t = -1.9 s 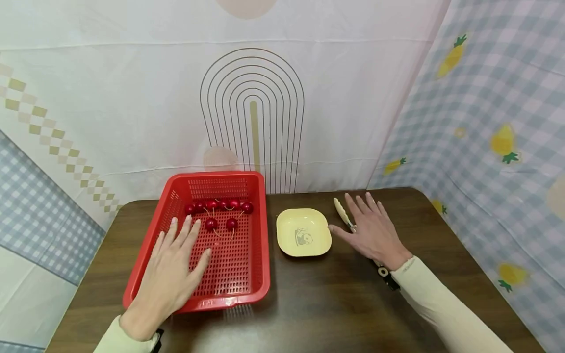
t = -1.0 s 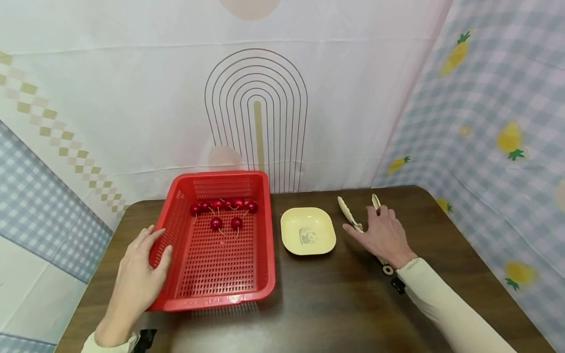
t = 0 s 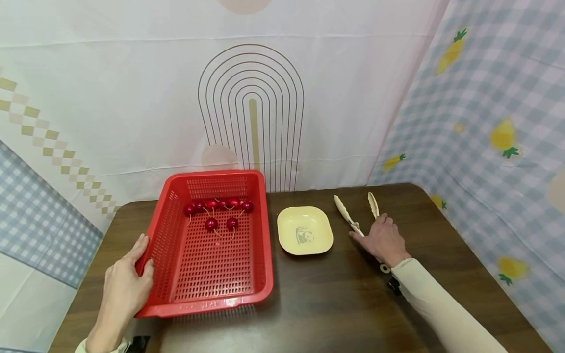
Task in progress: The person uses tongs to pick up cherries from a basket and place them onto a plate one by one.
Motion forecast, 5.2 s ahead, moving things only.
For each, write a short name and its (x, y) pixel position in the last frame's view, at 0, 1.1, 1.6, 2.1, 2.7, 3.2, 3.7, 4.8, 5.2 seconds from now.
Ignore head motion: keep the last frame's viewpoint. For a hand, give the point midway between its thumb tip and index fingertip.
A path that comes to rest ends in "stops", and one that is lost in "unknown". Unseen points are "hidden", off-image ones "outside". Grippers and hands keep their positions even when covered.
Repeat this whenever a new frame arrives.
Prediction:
cream-tipped metal tongs: (365, 223) (367, 221) (366, 218) (368, 214) (369, 208) (369, 205) (366, 203) (356, 197) (351, 195)
right hand: (370, 225) (375, 217) (378, 216) (378, 214) (378, 210) (376, 211) (375, 204) (365, 206) (360, 204)

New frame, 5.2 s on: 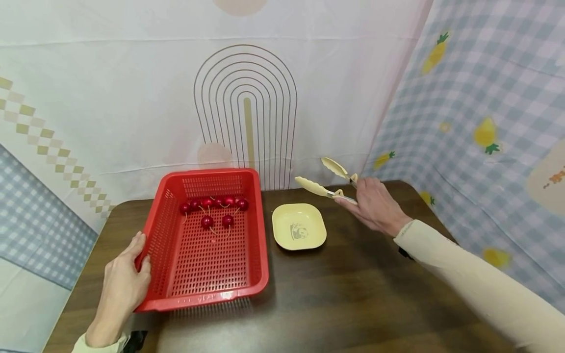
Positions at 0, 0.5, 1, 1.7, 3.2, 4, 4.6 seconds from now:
cream-tipped metal tongs: (343, 189) (338, 188) (332, 186) (322, 184) (307, 180) (299, 179) (291, 181)
right hand: (352, 200) (347, 199) (341, 197) (331, 193) (315, 188) (306, 188) (298, 189)

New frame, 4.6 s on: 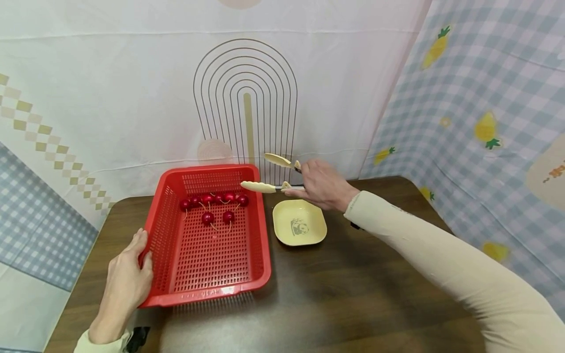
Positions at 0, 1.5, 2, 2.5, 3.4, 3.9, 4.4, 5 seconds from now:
cream-tipped metal tongs: (291, 177) (275, 183) (271, 183) (267, 185) (261, 188) (256, 190) (252, 193) (248, 197)
right hand: (299, 185) (283, 191) (280, 191) (277, 194) (270, 194) (267, 198) (265, 203) (259, 205)

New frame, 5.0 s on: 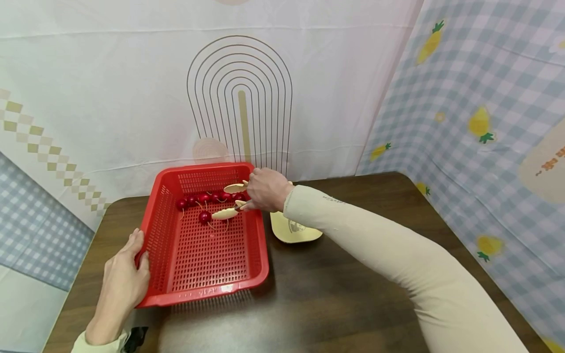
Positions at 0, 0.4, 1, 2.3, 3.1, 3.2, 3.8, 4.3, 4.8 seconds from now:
red cherry: (224, 217) (224, 217) (224, 217) (230, 212) (231, 208) (232, 207) (234, 206) stops

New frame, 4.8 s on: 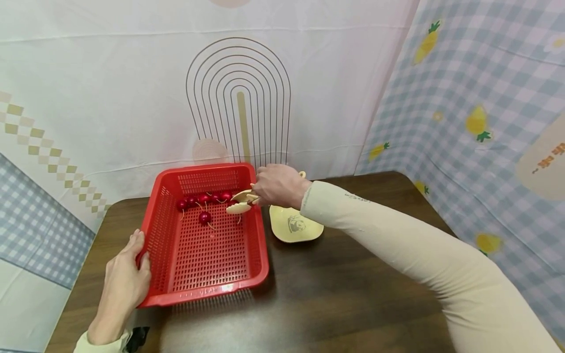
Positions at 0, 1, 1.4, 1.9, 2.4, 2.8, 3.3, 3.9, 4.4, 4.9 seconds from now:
cream-tipped metal tongs: (255, 196) (261, 195) (266, 193) (270, 191) (275, 188) (280, 188) (285, 187) (291, 187) (295, 187) (299, 189)
red cherry: (236, 203) (237, 202) (240, 201) (243, 199) (246, 196) (250, 194) (255, 194) (262, 192) (264, 193) (268, 194)
right hand: (266, 201) (272, 202) (278, 200) (281, 198) (288, 195) (292, 194) (297, 194) (305, 194) (308, 194) (313, 196)

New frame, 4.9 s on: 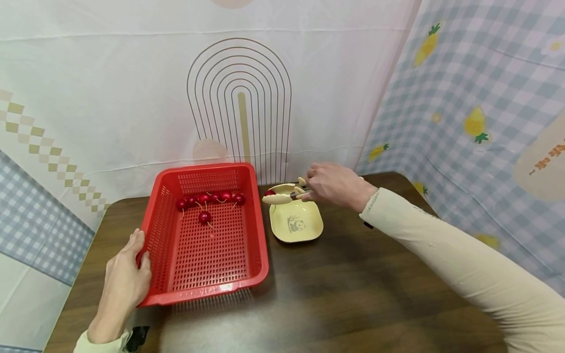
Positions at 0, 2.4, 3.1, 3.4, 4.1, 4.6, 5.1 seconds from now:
red cherry: (269, 194) (272, 208) (301, 218) stops

